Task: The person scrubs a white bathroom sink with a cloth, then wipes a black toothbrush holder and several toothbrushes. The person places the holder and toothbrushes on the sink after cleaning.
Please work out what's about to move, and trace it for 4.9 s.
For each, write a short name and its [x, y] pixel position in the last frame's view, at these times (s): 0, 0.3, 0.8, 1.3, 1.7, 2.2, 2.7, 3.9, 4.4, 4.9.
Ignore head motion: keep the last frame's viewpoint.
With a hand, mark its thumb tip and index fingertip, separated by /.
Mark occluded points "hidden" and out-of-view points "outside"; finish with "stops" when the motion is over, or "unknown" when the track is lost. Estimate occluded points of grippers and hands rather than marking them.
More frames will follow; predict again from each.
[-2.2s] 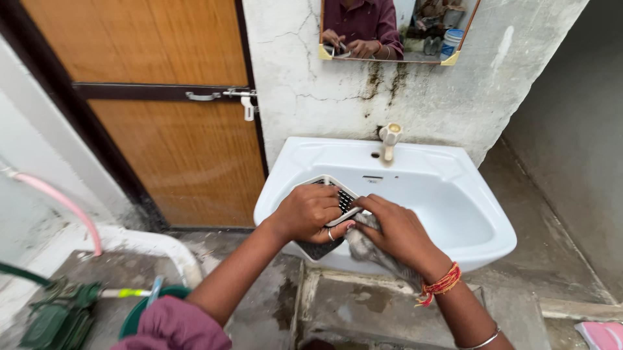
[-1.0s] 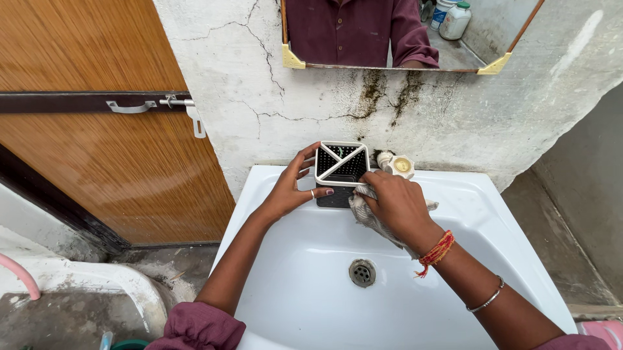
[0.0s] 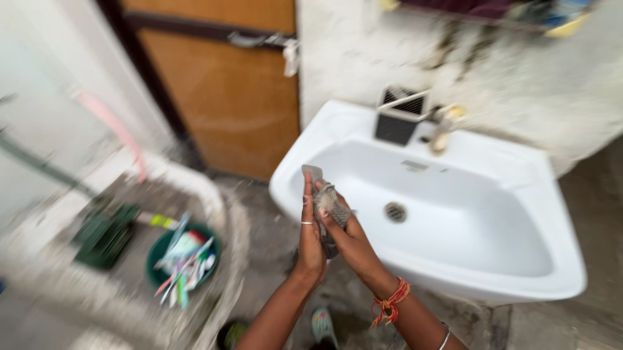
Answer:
grey striped cloth: [329, 209] [279, 238] [227, 284] [213, 289] [203, 293] [220, 226] [307, 211] [335, 273] [407, 267] [454, 250]
purple and white toothbrush: hidden hidden [164, 261] [170, 260] [153, 256] [215, 197] [319, 177] [337, 202] [393, 198] [443, 180]
left hand: [306, 198]/[310, 174] [250, 241]/[247, 218] [189, 287]/[186, 284] [187, 291]/[186, 286] [178, 269]/[179, 264] [225, 241]/[225, 229] [307, 224]/[319, 231] [342, 203]/[353, 211] [393, 197]/[406, 211] [442, 187]/[454, 187]
right hand: [325, 210]/[321, 188] [273, 241]/[270, 227] [205, 267]/[216, 248] [191, 273]/[192, 264] [188, 270]/[192, 264] [217, 221]/[218, 215] [323, 190]/[315, 196] [345, 221]/[337, 220] [400, 231]/[398, 244] [451, 206]/[451, 221]

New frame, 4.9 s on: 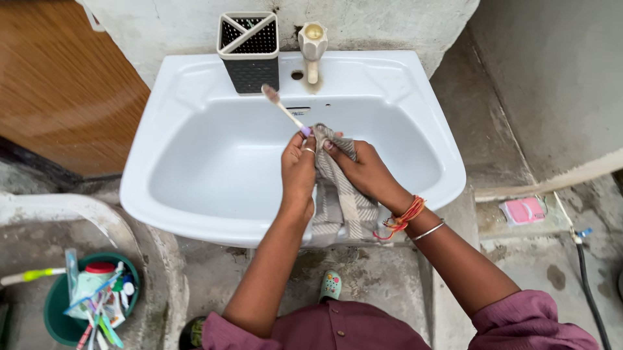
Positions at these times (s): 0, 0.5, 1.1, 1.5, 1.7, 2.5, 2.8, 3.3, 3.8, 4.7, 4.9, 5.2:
grey striped cloth: [341, 192] [359, 188] [335, 142] [324, 135] [308, 151] [296, 150] [299, 148] [303, 159] [299, 157] [311, 133] [300, 137] [312, 128]
purple and white toothbrush: [303, 127] [299, 124] [304, 124] [311, 85] [288, 92] [261, 102] [274, 97] [268, 105] [242, 106] [202, 84] [290, 93] [302, 126]
left hand: [309, 132]/[322, 128] [309, 125]/[319, 124] [298, 127]/[287, 110] [297, 131]/[277, 103] [288, 106]/[293, 101] [267, 109]/[274, 107] [271, 107]/[278, 106] [274, 119]/[276, 106] [264, 112]/[271, 106] [238, 107]/[242, 92] [286, 139]/[260, 89] [296, 150]/[271, 101]
right hand: [325, 149]/[332, 163] [345, 153]/[336, 153] [347, 117]/[335, 117] [316, 102]/[309, 107] [300, 115]/[289, 116] [288, 132]/[283, 134] [293, 119]/[285, 128] [298, 139]/[292, 144] [294, 139]/[289, 137] [318, 115]/[310, 108] [300, 117]/[294, 111] [312, 100]/[302, 100]

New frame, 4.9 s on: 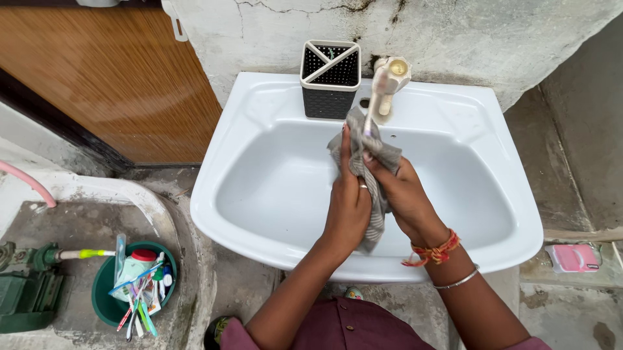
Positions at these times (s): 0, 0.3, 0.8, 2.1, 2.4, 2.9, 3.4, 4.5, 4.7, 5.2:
grey striped cloth: [371, 175] [383, 166] [379, 166] [366, 194] [365, 200] [377, 189] [371, 192] [166, 222] [149, 257] [103, 310]
purple and white toothbrush: [368, 131] [376, 166] [367, 171] [346, 133] [322, 110] outside [335, 42] [357, 51] stops
left hand: [358, 178]/[341, 127] [370, 192]/[353, 141] [359, 197]/[347, 151] [345, 131]/[357, 129] [310, 65]/[329, 66] outside [335, 43]/[325, 26] [171, 246]/[124, 227] [148, 285]/[92, 273] [115, 343]/[67, 336]
right hand: [376, 157]/[366, 147] [388, 139]/[375, 135] [381, 140]/[371, 137] [363, 163]/[354, 152] [359, 180]/[350, 163] [366, 166]/[361, 155] [360, 171]/[353, 159] [197, 229]/[155, 204] [176, 255]/[126, 239] [127, 305]/[87, 297]

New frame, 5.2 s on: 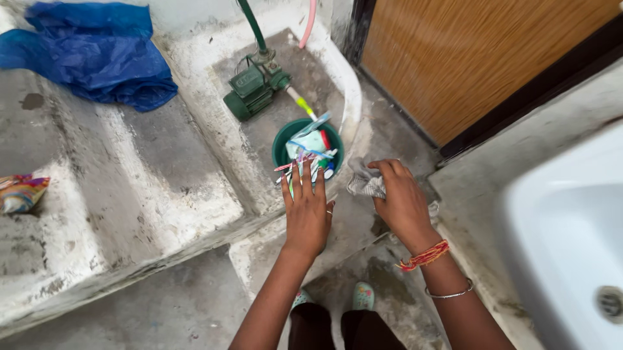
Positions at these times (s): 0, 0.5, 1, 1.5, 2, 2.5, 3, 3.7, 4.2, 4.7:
grey striped cloth: [366, 182] [325, 162] [321, 164] [347, 193] [369, 244] [516, 290] outside outside outside outside
blue and white toothbrush: [311, 150] [311, 150] [308, 147] [306, 146] [379, 229] [551, 300] outside outside outside outside
left hand: [330, 202]/[318, 167] [304, 193]/[293, 169] [306, 175]/[296, 161] [306, 166]/[312, 172] [362, 256]/[356, 254] [494, 321]/[494, 309] outside outside outside outside
right hand: [379, 196]/[371, 164] [326, 171]/[330, 156] [322, 166]/[325, 159] [348, 173]/[346, 172] [380, 225]/[374, 220] [549, 285]/[532, 269] outside outside outside outside

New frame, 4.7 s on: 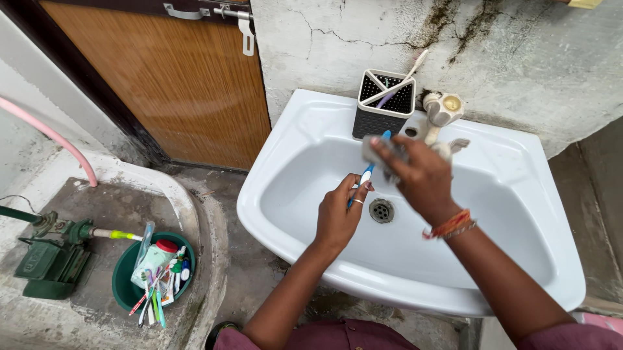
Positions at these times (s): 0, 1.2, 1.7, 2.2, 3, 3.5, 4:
grey striped cloth: [385, 156] [388, 197] [391, 188] [430, 134] [417, 123] [424, 127] [383, 167]
blue and white toothbrush: [368, 172] [378, 176] [386, 167] [411, 80] [384, 74] [385, 63] [385, 63]
left hand: [367, 184]/[366, 189] [370, 181]/[368, 187] [393, 143]/[390, 146] [412, 57]/[411, 57] [391, 81]/[383, 71] [387, 110]/[364, 86] [359, 175]/[329, 139]
right hand: [384, 163]/[371, 141] [385, 175]/[372, 170] [379, 173]/[379, 158] [415, 132]/[419, 119] [414, 137]/[423, 106] [418, 145]/[424, 103] [388, 170]/[388, 140]

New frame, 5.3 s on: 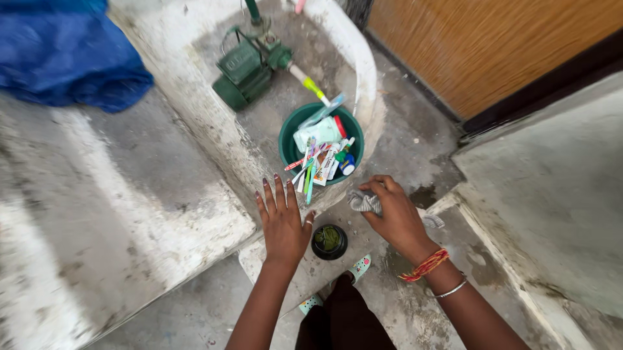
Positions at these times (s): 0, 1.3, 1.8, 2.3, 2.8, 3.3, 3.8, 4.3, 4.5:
grey striped cloth: [366, 202] [359, 216] [461, 308] outside outside outside outside outside outside
green and white toothbrush: [308, 167] [364, 214] [482, 335] outside outside outside outside outside outside
left hand: [313, 215]/[287, 182] [348, 249]/[343, 242] outside outside outside outside outside outside outside
right hand: [364, 214]/[361, 188] [365, 192]/[349, 197] [494, 284]/[468, 284] outside outside outside outside outside outside

